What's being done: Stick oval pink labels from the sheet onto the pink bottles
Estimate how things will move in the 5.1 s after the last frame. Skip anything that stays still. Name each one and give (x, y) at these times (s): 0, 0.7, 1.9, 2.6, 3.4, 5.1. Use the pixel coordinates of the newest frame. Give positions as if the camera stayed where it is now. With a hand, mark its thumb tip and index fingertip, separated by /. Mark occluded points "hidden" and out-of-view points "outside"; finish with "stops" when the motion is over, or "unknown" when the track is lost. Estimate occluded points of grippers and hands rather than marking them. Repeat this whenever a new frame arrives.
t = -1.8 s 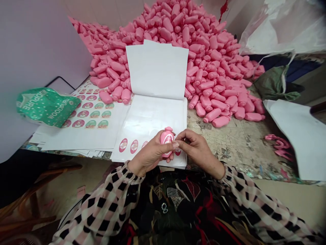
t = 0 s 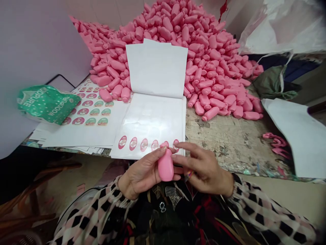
pink plastic bottle: (166, 165) (171, 149) (171, 148) (159, 149) (161, 151) hidden
pink plastic bottle: (211, 113) (211, 113) (211, 113) (211, 113) (211, 113) (205, 122)
oval pink label: (176, 145) (176, 145) (175, 146) (169, 148) (163, 151) hidden
small thin peeling tool: hidden (182, 141) hidden hidden hidden (214, 123)
left hand: (168, 148)/(175, 152) (173, 155)/(173, 142) (175, 157)/(175, 137) (153, 129)/(169, 134) (154, 132)/(170, 138) (118, 190)/(126, 181)
right hand: (185, 166)/(173, 154) (184, 142)/(184, 143) (181, 143)/(183, 147) (177, 145)/(180, 148) (169, 148)/(172, 151) (200, 125)/(203, 120)

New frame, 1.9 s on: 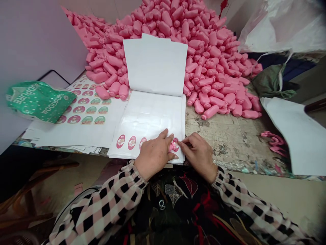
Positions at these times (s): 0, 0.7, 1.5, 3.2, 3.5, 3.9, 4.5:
pink plastic bottle: (171, 147) (159, 148) (162, 150) hidden hidden hidden hidden
pink plastic bottle: (211, 112) (211, 112) (211, 112) (206, 121) (153, 173) (153, 156) (157, 153)
oval pink label: (175, 145) (169, 149) (162, 152) hidden hidden hidden hidden
small thin peeling tool: hidden hidden hidden (214, 121) (196, 130) (172, 141) (171, 143)
left hand: (175, 156)/(174, 136) (153, 128)/(169, 134) (153, 132)/(170, 137) (117, 190)/(125, 181) (158, 156)/(167, 157) (159, 155)/(160, 151) (161, 156)/(161, 143)
right hand: (181, 142)/(183, 146) (178, 145)/(180, 148) (169, 147)/(172, 150) (201, 124)/(203, 119) (156, 167)/(156, 152) (174, 141)/(174, 141) (173, 144)/(173, 146)

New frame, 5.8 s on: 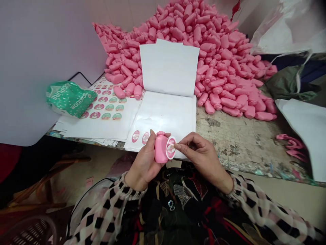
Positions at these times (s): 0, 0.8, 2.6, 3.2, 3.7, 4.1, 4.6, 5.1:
pink plastic bottle: (209, 108) (209, 108) (208, 113) (137, 149) (161, 163) (163, 166) stops
left hand: (153, 130)/(168, 135) (177, 145)/(175, 139) (110, 188)/(110, 188) (153, 151)/(150, 147) (163, 167)/(169, 150) stops
right hand: (178, 145)/(181, 148) (174, 151)/(176, 153) (209, 117)/(208, 113) (173, 144)/(169, 146) (173, 138)/(175, 140) (174, 139)/(175, 141) (174, 140)/(175, 141) (173, 141)/(174, 143)

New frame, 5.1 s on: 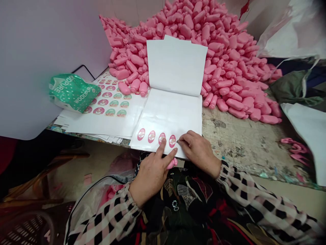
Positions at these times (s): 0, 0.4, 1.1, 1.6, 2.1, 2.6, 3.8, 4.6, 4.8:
pink plastic bottle: (172, 163) (173, 165) (171, 165) (165, 152) (171, 151) (172, 155) hidden hidden hidden
pink plastic bottle: (213, 101) (213, 101) (213, 101) (213, 101) (213, 101) (213, 101) (215, 102) (157, 173) (147, 161)
oval pink label: (172, 141) (172, 141) (177, 137) (175, 149) (173, 152) (172, 155) hidden hidden hidden
small thin peeling tool: (179, 140) hidden hidden hidden hidden (186, 146) hidden (171, 141) (171, 135)
left hand: (169, 164)/(177, 150) (171, 165)/(177, 150) (168, 166)/(178, 152) (159, 137)/(174, 140) (163, 136)/(180, 140) (183, 156)/(179, 150) (121, 195)/(123, 187) (168, 178)/(168, 169) (158, 163)/(153, 157)
right hand: (180, 141)/(180, 143) (179, 141)/(180, 143) (183, 136)/(186, 140) (183, 149)/(187, 151) (180, 152)/(183, 155) (189, 146)/(190, 148) (215, 107)/(218, 102) (173, 145)/(170, 144) (173, 135)/(173, 135)

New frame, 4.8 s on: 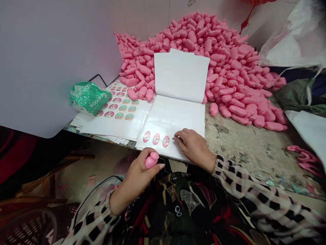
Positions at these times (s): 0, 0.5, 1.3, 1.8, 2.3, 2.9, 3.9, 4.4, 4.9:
pink plastic bottle: (151, 161) (163, 164) (165, 164) (164, 164) (160, 170) (168, 157) (175, 160) (151, 172) hidden
oval pink label: (166, 142) (166, 142) (166, 142) (164, 141) (172, 138) (170, 155) (172, 159) (146, 175) hidden
small thin peeling tool: (174, 138) (172, 139) hidden hidden hidden hidden (189, 145) (211, 127) hidden
left hand: (162, 163)/(157, 158) (163, 165)/(169, 152) (164, 165)/(171, 151) (162, 165)/(171, 151) (166, 168)/(169, 150) (164, 138)/(177, 141) (184, 170)/(181, 151) (154, 168)/(153, 162) (126, 189)/(128, 188)
right hand: (177, 138)/(176, 138) (174, 138)/(175, 140) (170, 141)/(173, 143) (169, 139)/(172, 143) (176, 137)/(181, 140) (176, 154)/(181, 156) (182, 152)/(184, 143) (203, 127)/(202, 128) (213, 112)/(217, 110)

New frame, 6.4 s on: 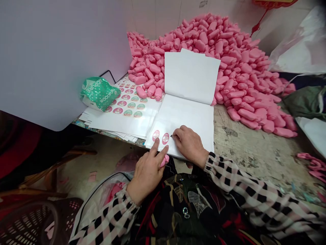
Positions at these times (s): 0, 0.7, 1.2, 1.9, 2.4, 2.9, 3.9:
pink plastic bottle: (164, 161) (166, 162) (166, 161) (161, 158) (170, 156) (170, 158) hidden
oval pink label: (166, 138) (165, 139) (165, 138) (172, 150) (170, 157) (171, 156) hidden
left hand: (165, 160)/(168, 147) (165, 161)/(170, 148) (165, 160)/(170, 147) (154, 139)/(170, 145) (164, 136)/(180, 143) (182, 155)/(180, 145) unknown
right hand: (175, 135)/(175, 137) (172, 139)/(172, 141) (168, 136)/(172, 140) (177, 148)/(183, 151) (177, 157)/(180, 158) (178, 157)/(180, 159) (269, 106)/(269, 106)

